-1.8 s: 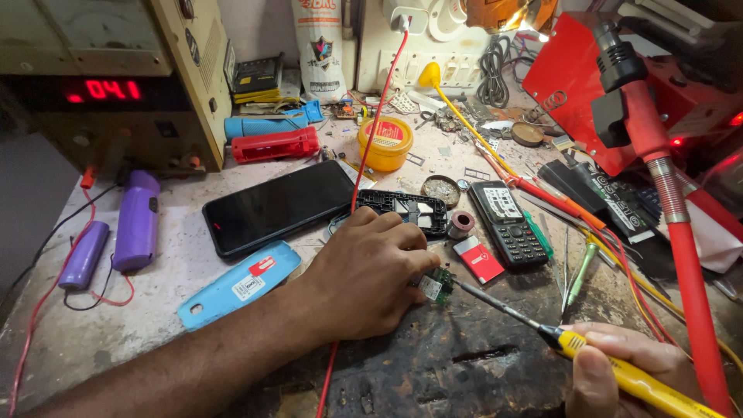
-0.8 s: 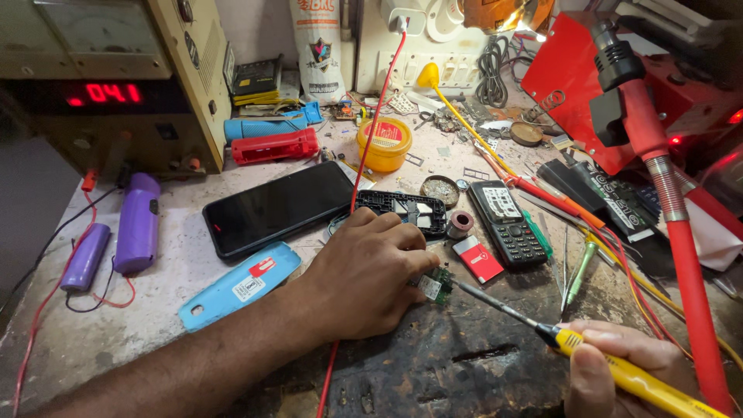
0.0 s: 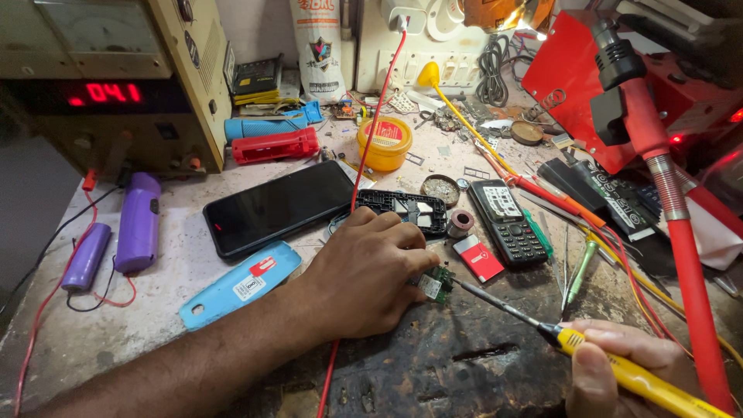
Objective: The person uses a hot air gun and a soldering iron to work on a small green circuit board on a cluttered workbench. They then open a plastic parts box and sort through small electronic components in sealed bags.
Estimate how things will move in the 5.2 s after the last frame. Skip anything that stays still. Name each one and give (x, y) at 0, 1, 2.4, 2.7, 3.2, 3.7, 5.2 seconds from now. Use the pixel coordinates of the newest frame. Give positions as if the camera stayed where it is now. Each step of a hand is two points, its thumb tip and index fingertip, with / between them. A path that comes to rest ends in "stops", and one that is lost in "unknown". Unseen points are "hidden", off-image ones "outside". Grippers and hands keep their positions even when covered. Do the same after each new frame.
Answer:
yellow soldering iron: (572, 341) (570, 342) (571, 342) (579, 333) (638, 303) (634, 283) (652, 356)
left hand: (420, 305)/(436, 265) (420, 306)/(437, 264) (420, 307)/(438, 265) (420, 308)/(435, 267) (419, 310)/(429, 274) (424, 311)/(433, 271) (421, 321)/(430, 281)
right hand: (591, 347)/(603, 343) (589, 344)/(603, 341) (587, 352)/(604, 341) (592, 349)/(608, 341) (664, 310)/(639, 319) (656, 298)/(647, 290) (674, 367)/(661, 330)

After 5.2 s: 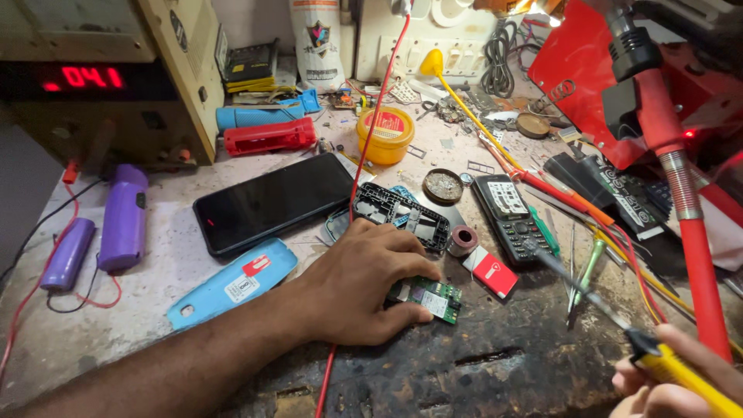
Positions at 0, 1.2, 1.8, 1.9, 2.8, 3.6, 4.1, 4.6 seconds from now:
yellow soldering iron: (662, 361) (606, 354) (619, 339) (614, 336) (599, 339) stops
right hand: (686, 374)/(671, 334) (610, 362)/(631, 372) (652, 341)/(647, 341) (642, 336)/(643, 340) (606, 339)/(624, 341) (612, 336)/(627, 345) (614, 342)/(631, 346) (612, 350)/(623, 347)

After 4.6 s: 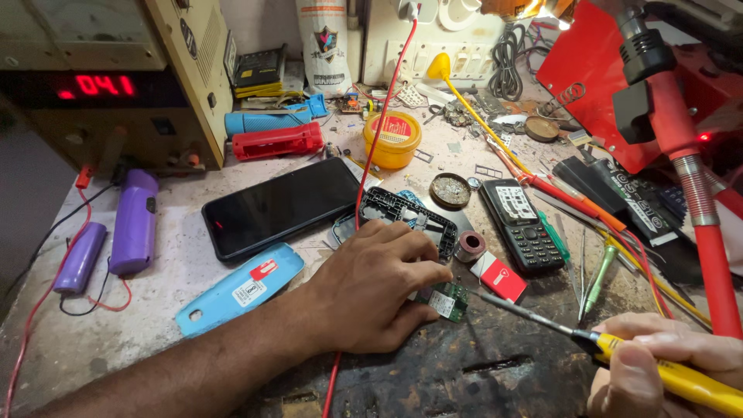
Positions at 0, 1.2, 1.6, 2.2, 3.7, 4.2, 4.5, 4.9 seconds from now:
right hand: (623, 358)/(634, 355) (623, 359)/(641, 358) (623, 359)/(652, 348) (628, 359)/(643, 358) (628, 355)/(643, 351) (620, 320)/(611, 314) (619, 329)/(611, 318) (636, 358)/(646, 357)

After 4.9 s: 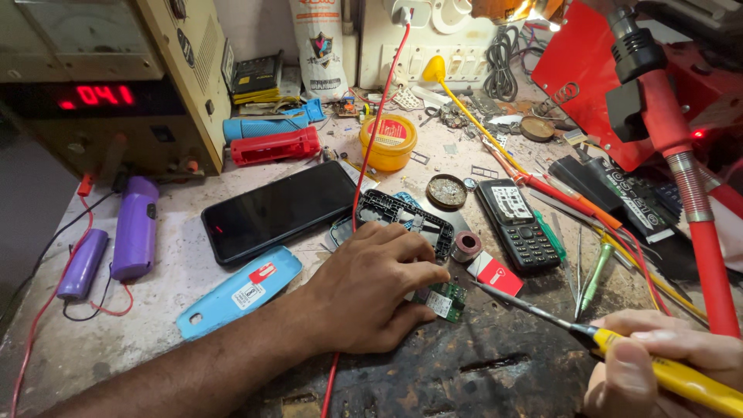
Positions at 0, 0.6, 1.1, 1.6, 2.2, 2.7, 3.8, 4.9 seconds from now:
yellow soldering iron: (608, 343) (648, 343) (649, 344) (644, 313) (701, 66) (586, 90) (593, 89) (593, 89)
left hand: (428, 322)/(442, 282) (429, 323)/(442, 281) (430, 325)/(442, 279) (430, 326)/(441, 282) (430, 328)/(441, 284) (429, 324)/(440, 279) (438, 327)/(448, 276) (448, 329)/(452, 278)
right hand: (632, 356)/(642, 355) (679, 343)/(667, 360) (682, 338)/(667, 357) (685, 304)/(681, 322) (665, 63)/(683, 75) (563, 99)/(573, 94) (614, 284)/(609, 270) outside

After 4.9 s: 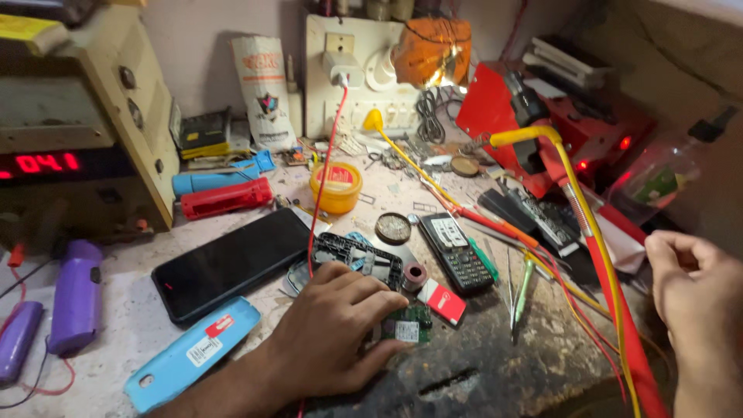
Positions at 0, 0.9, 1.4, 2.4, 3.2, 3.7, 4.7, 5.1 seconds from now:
right hand: (655, 242)/(655, 244) (434, 296)/(432, 278) (431, 303)/(427, 308) (429, 315)/(435, 311) (469, 295)/(468, 308) (430, 314)/(433, 321) (494, 306)/(482, 295) (458, 323)/(452, 301)

